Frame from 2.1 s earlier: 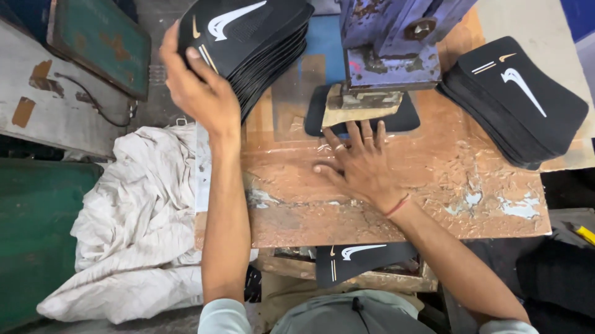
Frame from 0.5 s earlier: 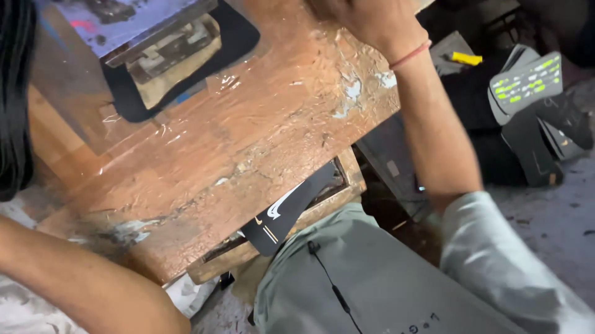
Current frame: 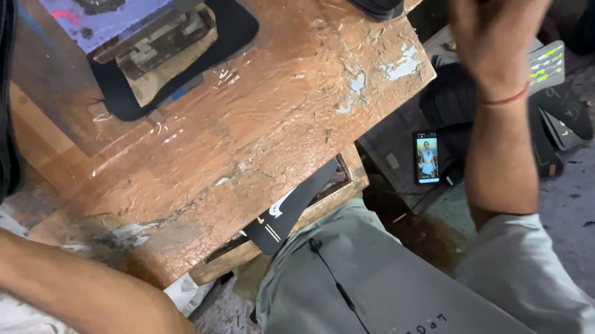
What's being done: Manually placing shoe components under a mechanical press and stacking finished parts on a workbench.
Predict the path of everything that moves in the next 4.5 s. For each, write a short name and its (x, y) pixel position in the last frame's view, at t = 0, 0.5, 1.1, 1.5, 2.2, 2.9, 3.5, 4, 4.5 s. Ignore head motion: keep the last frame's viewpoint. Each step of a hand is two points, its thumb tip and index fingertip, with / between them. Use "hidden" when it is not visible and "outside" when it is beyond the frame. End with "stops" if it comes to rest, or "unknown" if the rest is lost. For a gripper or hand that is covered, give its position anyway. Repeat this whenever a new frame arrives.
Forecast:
black shoe upper with white swoosh: (172, 60) (172, 60) outside outside outside outside stops
black shoe upper with white swoosh: hidden hidden (205, 94) (165, 66) (177, 70) (177, 70) (177, 70) (177, 70) (23, 14)
black shoe upper with white swoosh: hidden hidden outside outside outside outside (259, 135) (251, 139) (188, 121)

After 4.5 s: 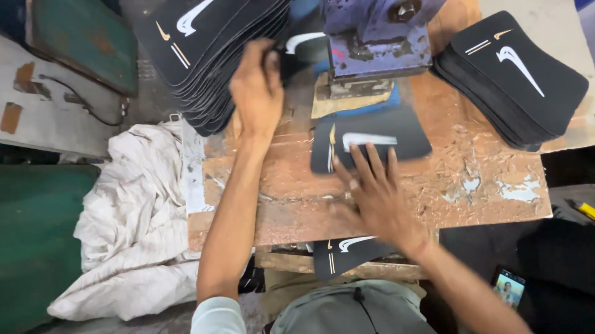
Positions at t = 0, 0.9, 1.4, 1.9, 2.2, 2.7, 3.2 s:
black shoe upper with white swoosh: (311, 43) (211, 7) stops
black shoe upper with white swoosh: (370, 140) (362, 100) (362, 100) (362, 100) (362, 100) (362, 100) (318, 61)
black shoe upper with white swoosh: (519, 72) (519, 72) (519, 72) (512, 67) (484, 115) (380, 171) (368, 165)
right hand: (329, 204)/(336, 156) (348, 206)/(350, 167) (350, 211)/(351, 177) (480, 123)/(522, 85) (481, 145)/(482, 118) (365, 189)/(374, 167) (329, 227)/(337, 179)

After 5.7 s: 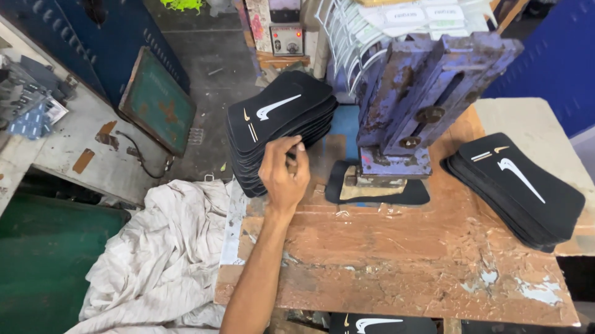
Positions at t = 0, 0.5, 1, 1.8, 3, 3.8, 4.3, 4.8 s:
black shoe upper with white swoosh: (377, 186) (377, 186) (342, 155) (269, 119) (270, 113) stops
black shoe upper with white swoosh: (521, 181) (521, 181) (521, 181) (391, 252) (374, 188) stops
black shoe upper with white swoosh: hidden hidden hidden (509, 179) (509, 179) (411, 250) (398, 243) (395, 241)
left hand: (296, 145)/(294, 139) (322, 163)/(314, 148) (321, 156)/(318, 150) (237, 125)/(218, 103) (271, 142)/(268, 136) (283, 145)/(279, 138) (318, 162)/(315, 146) (331, 182)/(328, 168)

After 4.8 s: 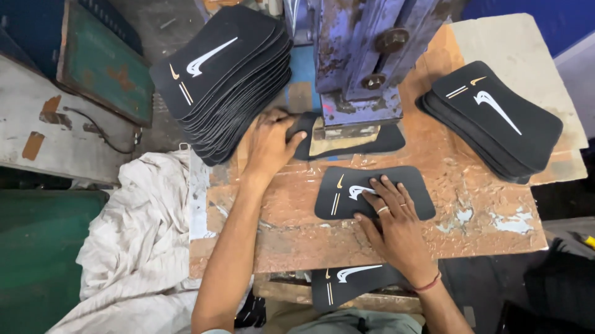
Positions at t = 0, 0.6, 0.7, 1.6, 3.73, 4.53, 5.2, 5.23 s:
black shoe upper with white swoosh: (347, 137) (305, 92) (283, 86) (214, 62) (219, 61) (219, 61) hidden hidden
black shoe upper with white swoosh: (374, 193) (361, 179) (356, 147) (349, 136) (349, 136) (349, 136) (207, 64) (205, 58)
black shoe upper with white swoosh: (496, 112) (496, 112) (496, 112) (496, 112) (496, 112) (423, 180) (347, 136) (346, 133)
left hand: (302, 134)/(297, 119) (277, 103)/(277, 96) (251, 97)/(251, 89) (165, 96)/(157, 87) outside (304, 125)/(297, 126) (145, 56)/(131, 43) (136, 48)/(120, 35)
right hand: (359, 218)/(366, 194) (322, 237)/(328, 192) (317, 206)/(323, 162) (343, 235)/(344, 201) (354, 225)/(355, 196) (420, 199)/(423, 178) (314, 195)/(318, 152) (312, 189)/(316, 146)

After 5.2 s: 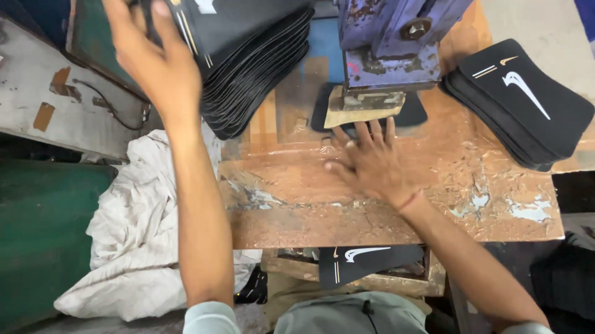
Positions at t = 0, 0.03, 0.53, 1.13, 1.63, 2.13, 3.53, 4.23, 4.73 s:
black shoe upper with white swoosh: (228, 14) (225, 7) outside outside (229, 10) (229, 10) (229, 10) hidden hidden
black shoe upper with white swoosh: (369, 108) (368, 105) (367, 103) (367, 103) (367, 103) (367, 103) (269, 50) (229, 14) (229, 14)
black shoe upper with white swoosh: (525, 96) (525, 96) (525, 96) (525, 96) (475, 123) (387, 168) (360, 113) (367, 109) (367, 109)
left hand: (160, 4)/outside outside (180, 6)/outside (179, 2)/outside (248, 42)/(240, 32) (304, 76)/(298, 53) (219, 60)/(221, 45) (192, 41)/(163, 14) (236, 49)/(221, 40)
right hand: (327, 170)/(335, 125) (325, 163)/(333, 118) (347, 200)/(351, 160) (360, 213)/(364, 179) (469, 151)/(472, 120) (369, 190)/(380, 167) (317, 167)/(327, 125) (353, 209)/(360, 174) (443, 157)/(460, 128)

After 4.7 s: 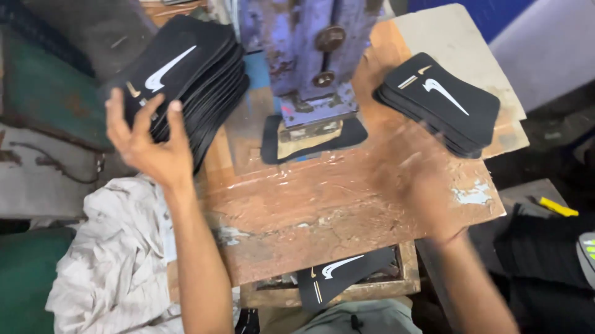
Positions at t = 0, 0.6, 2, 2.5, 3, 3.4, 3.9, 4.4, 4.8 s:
black shoe upper with white swoosh: (313, 138) (313, 138) (272, 111) (179, 77) (168, 78) (149, 64) (169, 70) stops
black shoe upper with white swoosh: (444, 97) (346, 188) (325, 176) (305, 126) (314, 133) stops
black shoe upper with white swoosh: hidden (434, 101) (434, 101) (434, 101) (434, 101) (434, 101) (350, 196) (342, 191) (341, 189)
left hand: (173, 104)/(157, 98) (169, 106)/(151, 99) (251, 118)/(246, 108) (123, 112)/(112, 105) (108, 122)/(99, 109) (98, 115)/(75, 101) (151, 113)/(138, 104) (238, 119)/(236, 105) (264, 136)/(261, 122)
right hand: (387, 165)/(394, 138) (334, 216)/(339, 187) (298, 246)/(296, 199) (274, 191)/(277, 152) (312, 233)/(309, 198) (383, 169)/(398, 137) (335, 226)/(343, 188) (329, 209)/(331, 185) (328, 206)/(330, 183)

